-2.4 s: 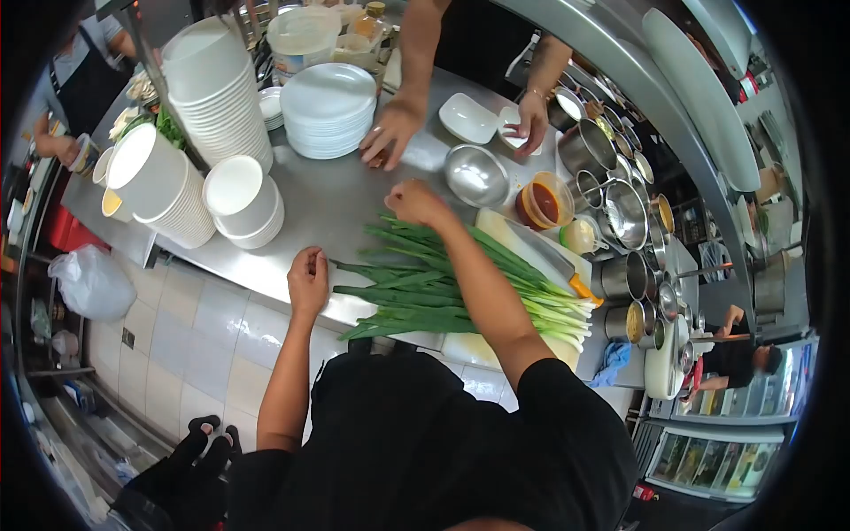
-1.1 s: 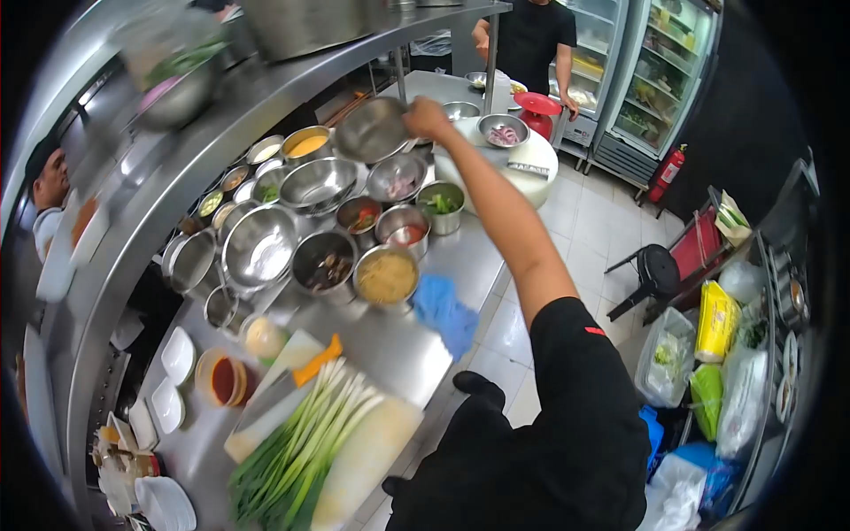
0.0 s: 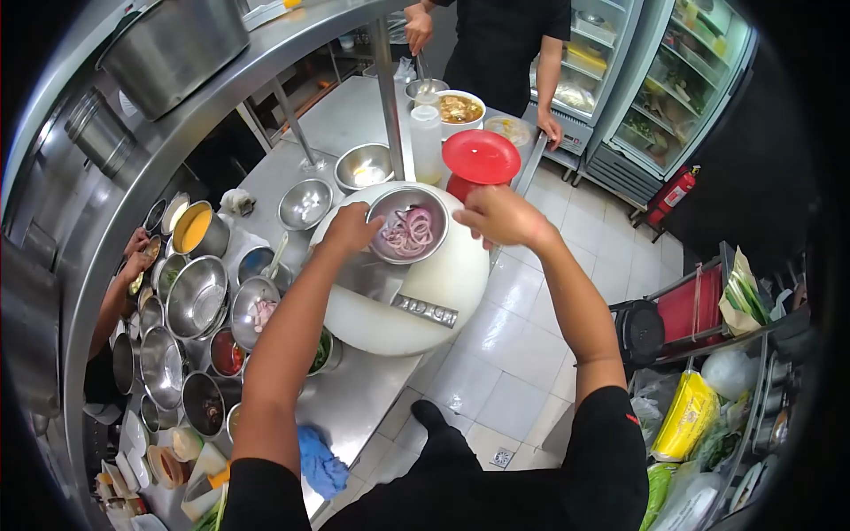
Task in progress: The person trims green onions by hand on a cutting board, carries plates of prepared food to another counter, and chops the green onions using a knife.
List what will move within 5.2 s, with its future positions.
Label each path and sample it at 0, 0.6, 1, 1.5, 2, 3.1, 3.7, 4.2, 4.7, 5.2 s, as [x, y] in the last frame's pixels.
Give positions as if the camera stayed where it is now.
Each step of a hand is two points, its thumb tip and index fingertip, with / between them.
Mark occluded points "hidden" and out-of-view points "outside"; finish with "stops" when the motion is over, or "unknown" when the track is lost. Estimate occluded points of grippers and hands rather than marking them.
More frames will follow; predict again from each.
bunch of green onions: [212, 515] [212, 515] [212, 515] [212, 515] [212, 515] outside outside outside outside outside
steel bowl of sliced red onion: [406, 224] [232, 334] outside outside outside stops
left hand: [378, 222]/[364, 212] [223, 360]/[218, 349] outside outside outside outside outside/[203, 517] outside/[209, 516] outside/[210, 518] [179, 529]/[173, 518]
right hand: [458, 215]/[474, 226] [497, 248]/[482, 225] [222, 503]/[218, 493] outside outside/[192, 530] [216, 511]/[214, 504] [220, 514]/[216, 508] outside outside [218, 421]/[216, 394]

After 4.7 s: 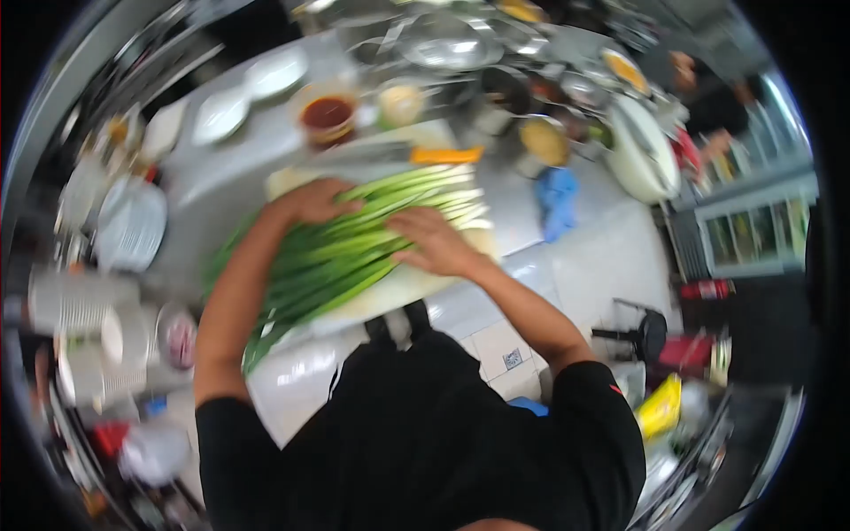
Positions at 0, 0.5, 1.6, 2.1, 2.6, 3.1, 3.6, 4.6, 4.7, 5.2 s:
white plate of orange noodles: [624, 70] [624, 70] [631, 76] [628, 74] [644, 64] [658, 65] [664, 105] [510, 451] [481, 479] outside
left hand: [361, 207]/[361, 195] [338, 163]/[345, 141] [613, 69]/[609, 70] [613, 71]/[610, 71] [624, 59]/[623, 60] [640, 71]/[636, 67] [639, 112]/[632, 110] unknown
right hand: [398, 256]/[396, 227] [611, 112]/[613, 101] [711, 180]/[709, 178] [699, 187]/[697, 186] [703, 181]/[701, 180] [710, 180]/[707, 179] [717, 188]/[715, 195] unknown

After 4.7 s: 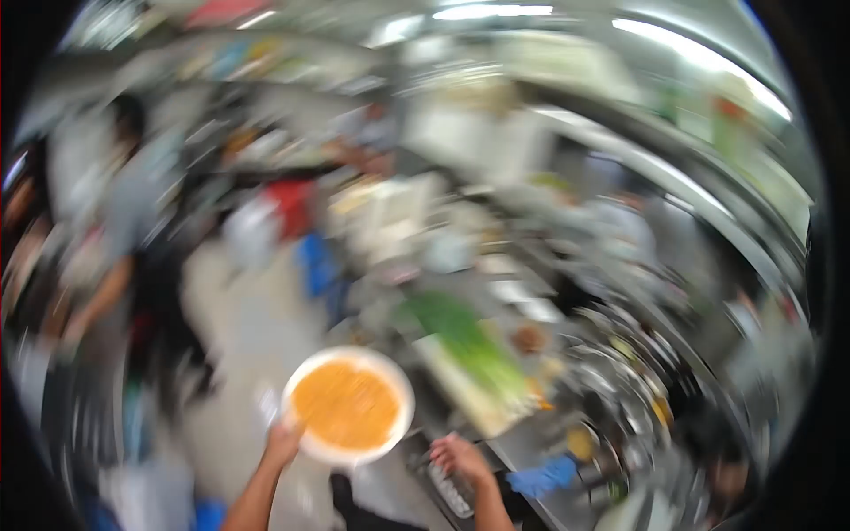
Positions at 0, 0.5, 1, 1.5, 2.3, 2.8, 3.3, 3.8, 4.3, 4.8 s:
white plate of orange noodles: [348, 405] [215, 377] [107, 354] [80, 344] stops
orange-handled knife: [525, 375] [525, 375] [525, 375] [525, 375] [525, 375] [523, 366] [521, 373] [545, 377] [536, 401] [524, 395]
left hand: [304, 424]/[307, 418] [205, 418]/[206, 411] [112, 384]/[111, 381] [106, 374]/[106, 371] [409, 344]/[405, 342] [476, 352]/[497, 333] [466, 370]/[502, 354] [458, 374]/[500, 353] [457, 368]/[504, 354] [462, 369]/[495, 357]
right hand: [451, 436]/[433, 447] [322, 364]/[321, 378] [306, 380]/[310, 388] [297, 382]/[303, 389] [485, 419]/[487, 416] [537, 382]/[538, 379] [529, 386]/[534, 380] [548, 394]/[557, 392] [529, 415]/[535, 416] [519, 408]/[524, 408]

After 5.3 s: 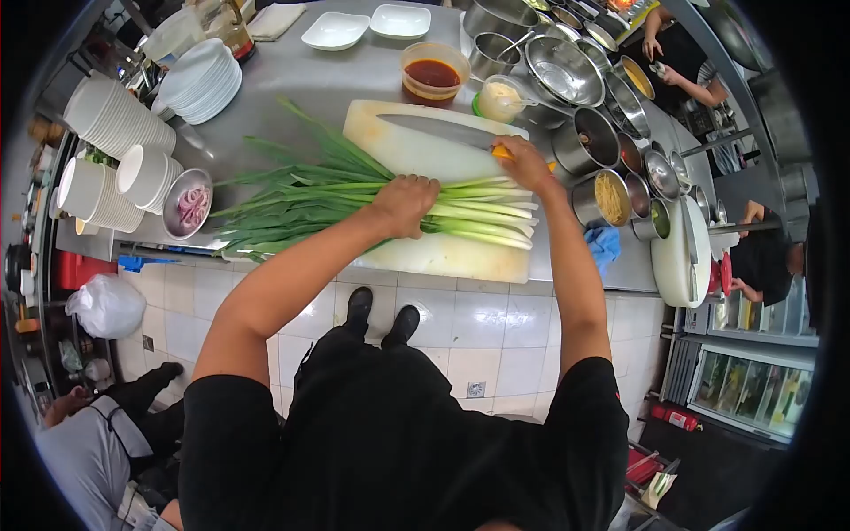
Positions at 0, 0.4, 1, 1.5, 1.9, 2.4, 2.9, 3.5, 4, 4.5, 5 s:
bunch of green onions: [379, 206] [370, 206] [373, 199] [383, 192] [385, 192] [367, 194] [365, 192] [369, 188] [356, 186] [319, 202] [326, 215]
orange-handled knife: [471, 138] [474, 140] [474, 140] [474, 139] [502, 145] [480, 232] [448, 220] [446, 214] [443, 186] [457, 151] [435, 133]
left hand: [413, 229]/[428, 193] [420, 233]/[429, 186] [393, 230]/[397, 158] [425, 218]/[421, 164] [419, 220]/[422, 165] [412, 218]/[418, 170] [410, 217]/[417, 173] [411, 214]/[419, 174] [406, 218]/[417, 176] [393, 232]/[400, 192] [401, 240]/[410, 191]
right hand: [500, 160]/[497, 144] [428, 239]/[444, 177] [429, 213]/[433, 174] [495, 157]/[497, 139] [525, 178]/[531, 163] [483, 258]/[488, 266] [452, 254]/[461, 259] [451, 248]/[456, 245] [442, 231]/[448, 227] [466, 173]/[473, 167] [451, 167]/[457, 139]

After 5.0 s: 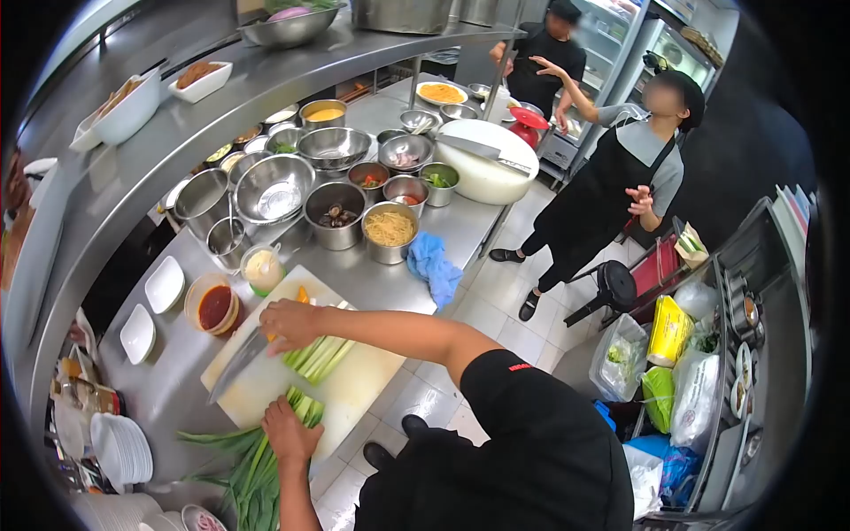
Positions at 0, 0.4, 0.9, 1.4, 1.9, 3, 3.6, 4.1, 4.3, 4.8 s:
bunch of green onions: [266, 467] [265, 441] [270, 453] [269, 467] [268, 462] [290, 418] [305, 408] [292, 419] [293, 425] [287, 436]
bundle of cut white onion stalks: [320, 353] [319, 343] [317, 343] [319, 352] [325, 356] [468, 177] [480, 224] [469, 228] [465, 238] [411, 280]
left hand: [316, 428]/[284, 400] [314, 430]/[282, 401] [316, 429]/[281, 399] [316, 428]/[283, 401] [316, 426]/[282, 399] [323, 392]/[287, 365] [325, 376]/[293, 353] stops
right hand: [283, 359]/[267, 337] [345, 387]/[293, 348] [344, 373]/[297, 341] [342, 369]/[316, 342] [341, 368]/[326, 348] [470, 168]/[461, 167] [481, 222]/[474, 216] [471, 238]/[470, 219] [461, 251]/[452, 236] [407, 295]/[403, 270]

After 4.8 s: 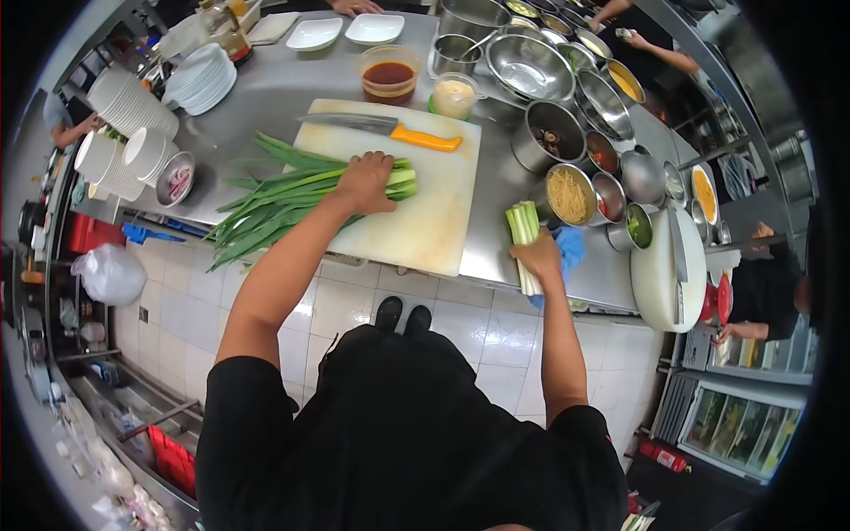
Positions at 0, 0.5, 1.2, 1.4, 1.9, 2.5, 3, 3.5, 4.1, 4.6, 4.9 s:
bunch of green onions: [305, 196] [305, 196] [293, 197] [295, 199] [252, 183] [276, 180] [278, 175] [277, 176] [276, 178] stops
bundle of cut white onion stalks: [529, 247] [505, 219] stops
left hand: [387, 204]/[388, 163] [389, 213]/[393, 173] [390, 225]/[391, 182] [375, 224]/[383, 166] [309, 205]/[318, 164] [212, 210]/[210, 204] [202, 219]/[202, 202] [213, 213]/[213, 201] [205, 207]/[207, 202] [217, 207]/[220, 209] [176, 210]/[184, 212]
right hand: [512, 248]/[534, 234] [489, 236]/[523, 197] [392, 228]/[381, 147] [389, 218]/[385, 151] [346, 198]/[344, 153] [349, 196]/[341, 153] [347, 197]/[341, 152] [346, 196]/[341, 152] [344, 197]/[336, 153] [350, 193]/[339, 155] [355, 191]/[343, 157]

